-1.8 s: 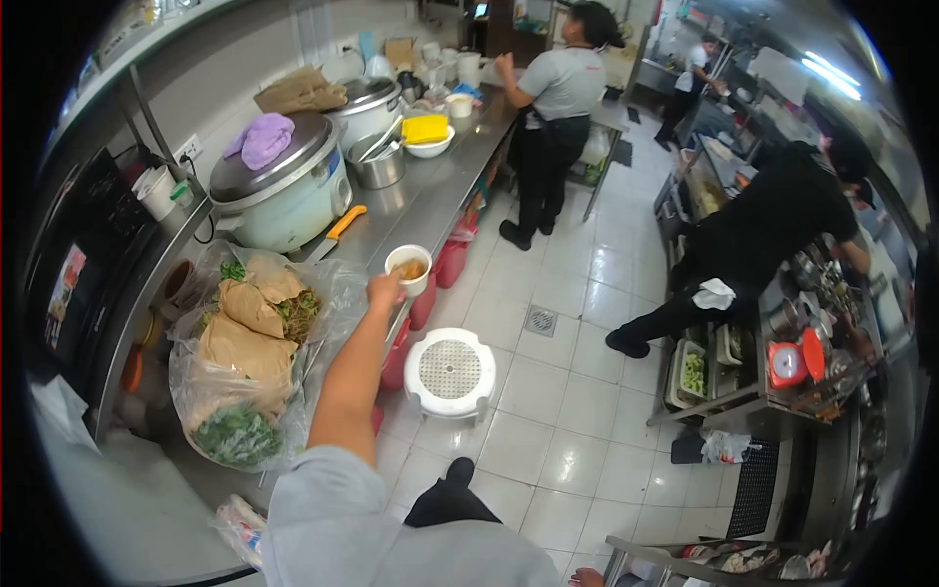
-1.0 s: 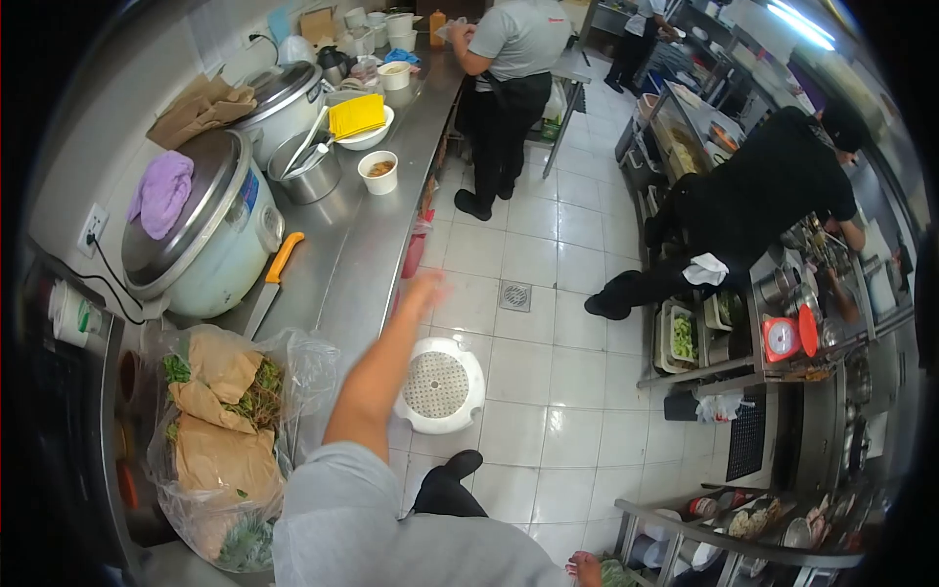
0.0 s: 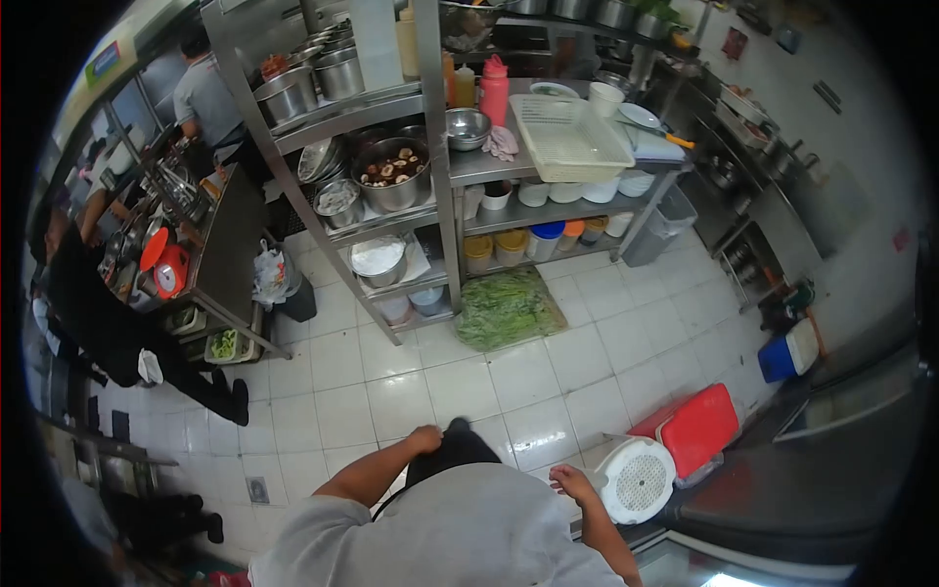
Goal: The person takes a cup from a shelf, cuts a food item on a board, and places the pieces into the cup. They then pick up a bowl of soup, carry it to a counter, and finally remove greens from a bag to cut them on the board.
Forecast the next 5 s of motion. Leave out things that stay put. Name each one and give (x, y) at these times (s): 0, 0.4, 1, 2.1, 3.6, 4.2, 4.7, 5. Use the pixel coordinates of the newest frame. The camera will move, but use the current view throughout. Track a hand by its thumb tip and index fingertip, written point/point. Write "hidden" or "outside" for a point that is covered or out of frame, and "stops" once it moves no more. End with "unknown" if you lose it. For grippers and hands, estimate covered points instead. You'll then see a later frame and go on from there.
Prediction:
white bowl of soup with underplate: hidden (553, 93) (553, 93) (553, 93) (552, 94) (554, 89) (551, 74) (551, 67)
left hand: (437, 437)/(436, 436) (453, 348)/(452, 352) (569, 107)/(568, 113) (519, 79)/(519, 87) (512, 85)/(515, 91) (518, 69)/(520, 78) (527, 61)/(526, 74) (527, 51)/(526, 68)
right hand: (551, 468)/(550, 468) (625, 315)/(621, 318) (645, 119)/(632, 133) (557, 60)/(552, 69) (581, 70)/(575, 80) (580, 71)/(574, 80) (566, 66)/(559, 75) (557, 68)/(550, 78)

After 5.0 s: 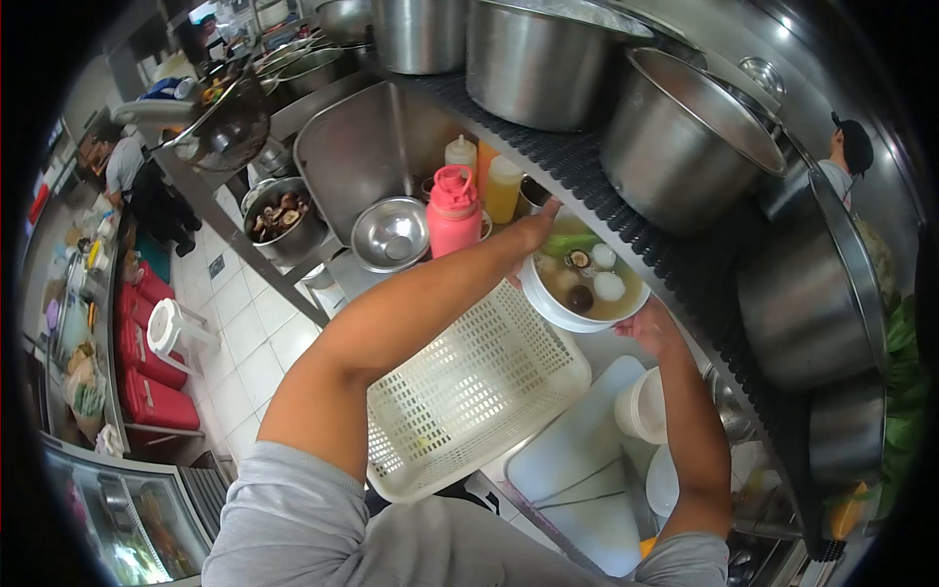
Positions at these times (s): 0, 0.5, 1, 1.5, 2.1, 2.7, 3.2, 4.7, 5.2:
white bowl of soup with underplate: (588, 273) (464, 317) (254, 405) (175, 420) (145, 325) (127, 258) (121, 234) (113, 230) (110, 231)
left hand: (560, 205)/(557, 234) (414, 239)/(438, 269) (204, 337)/(247, 345) (133, 386)/(165, 393) (113, 384)/(130, 388) (182, 461)/(191, 470) (96, 309)/(98, 311) (113, 294)/(103, 299) unknown
right hand: (631, 286)/(613, 288) (526, 330)/(517, 322) (320, 411)/(319, 404) (204, 421)/(207, 420) (155, 322)/(158, 322) (134, 256)/(136, 258) (127, 235)/(128, 234) (118, 228)/(119, 229) (116, 230)/(117, 232)

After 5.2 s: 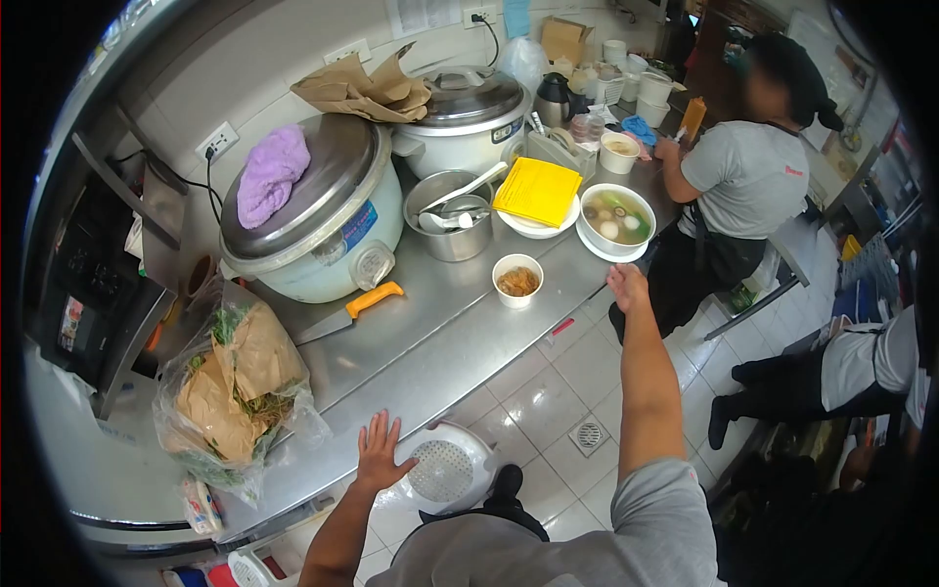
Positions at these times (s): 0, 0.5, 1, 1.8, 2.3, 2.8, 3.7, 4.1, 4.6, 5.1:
right hand: (621, 262)/(619, 258) (520, 547)/(524, 540) outside outside outside outside unknown

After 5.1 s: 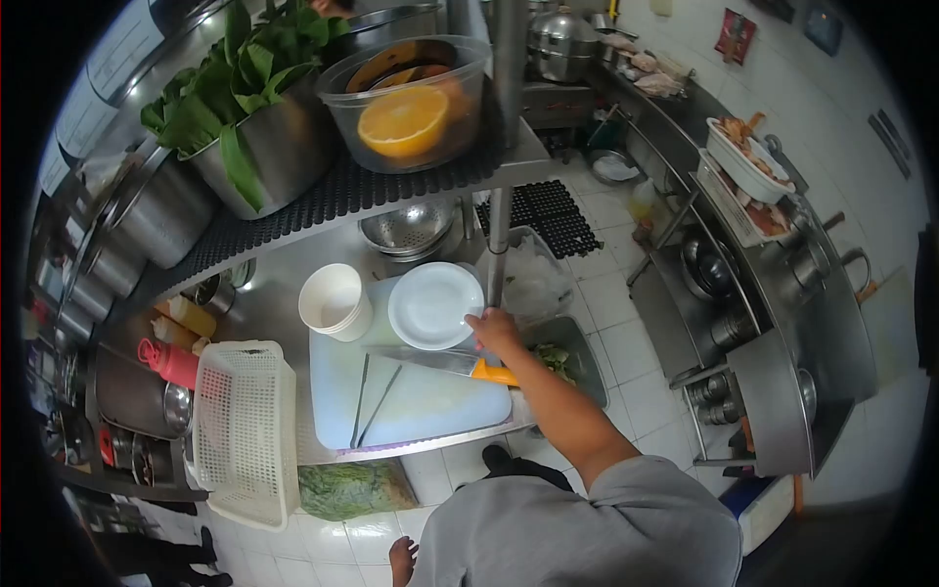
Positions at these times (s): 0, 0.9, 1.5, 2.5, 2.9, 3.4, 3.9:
metal tongs: (371, 404) (371, 404) (371, 404) (371, 404) (371, 404) (372, 396) (359, 335)
left hand: (408, 538)/(408, 532) (403, 552)/(404, 550) (397, 547)/(399, 546) (338, 523)/(351, 518) (241, 535)/(254, 513) (360, 451)/(343, 439) (354, 401)/(340, 388)
right hand: (466, 315)/(479, 323) (471, 303)/(474, 298) (461, 301)/(469, 306) (509, 511)/(506, 500) (503, 524)/(498, 511) (536, 529)/(530, 517) (591, 504)/(589, 492)

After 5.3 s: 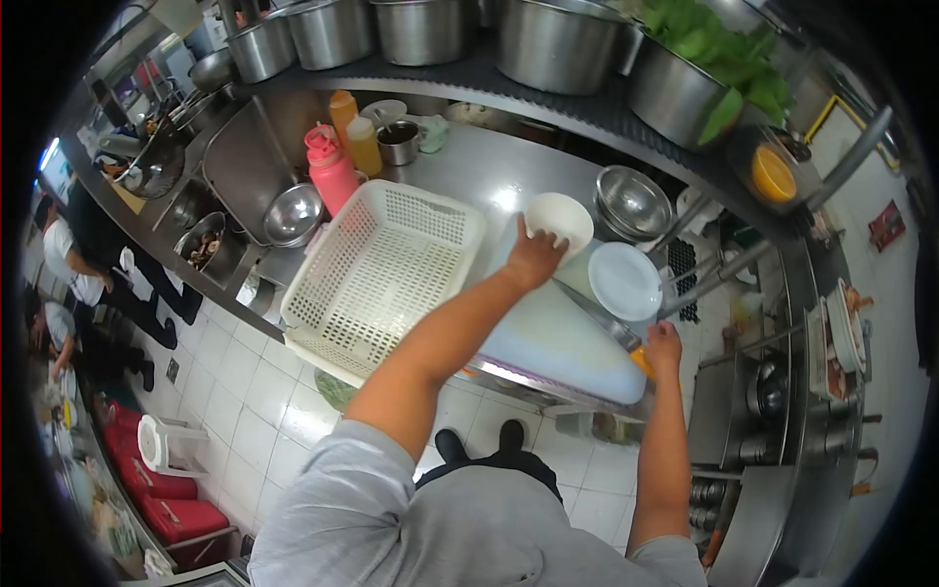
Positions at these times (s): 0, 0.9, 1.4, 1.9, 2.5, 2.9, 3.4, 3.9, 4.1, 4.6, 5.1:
small white plate: (625, 282) (628, 278) (619, 295) (561, 216) (541, 191) (509, 199) (480, 200) (465, 201) stops
stack of empty white paper cups: (558, 225) (449, 177) (401, 178) stops
white perforated plastic basket: (381, 276) (381, 276) (381, 276) (381, 276) (381, 276) (381, 276) (381, 276) (381, 276) (389, 285) (358, 303) (392, 295)
left hand: (546, 258)/(559, 235) (471, 195)/(465, 188) (477, 205)/(469, 203) (348, 347)/(348, 340) (366, 404)/(360, 398) (380, 421)/(370, 413) (382, 417)/(370, 407) (362, 381)/(360, 381) (358, 377)/(358, 376) (269, 351)/(269, 346) (292, 272)/(293, 261)
right hand: (650, 322)/(655, 320) (642, 295)/(651, 299) (649, 310)/(653, 306) (591, 225)/(596, 216) (564, 190)/(569, 183) (535, 193)/(538, 182) (500, 195)/(502, 192) (512, 193)/(511, 193) (555, 221)/(549, 221) (519, 315)/(508, 314) (466, 366)/(470, 340)

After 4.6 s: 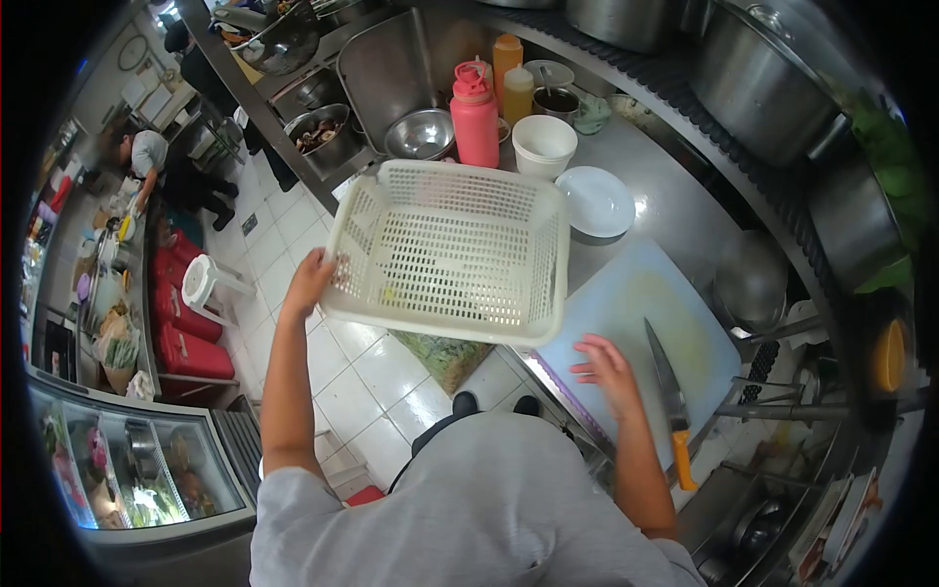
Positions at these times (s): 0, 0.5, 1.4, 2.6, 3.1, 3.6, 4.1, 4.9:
white perforated plastic basket: (448, 252) (486, 258) (467, 255) stops
pink water bottle: (474, 116) (474, 116) (474, 116) (474, 116) (474, 116) (474, 116) (487, 111) (320, 315)
left hand: (338, 261)/(341, 255) (396, 193)/(401, 183) (349, 275)/(357, 272) (340, 412)/(341, 413) (298, 402)/(304, 404) (304, 435)/(309, 438) (298, 417)/(302, 420) (287, 399)/(292, 402)
right hand: (596, 346)/(586, 337) (520, 372)/(538, 347) (550, 425)/(572, 403) (459, 454)/(474, 441) (473, 121)/(521, 109) (463, 91)/(504, 79) (509, 85)/(534, 83) (332, 281)/(343, 275)

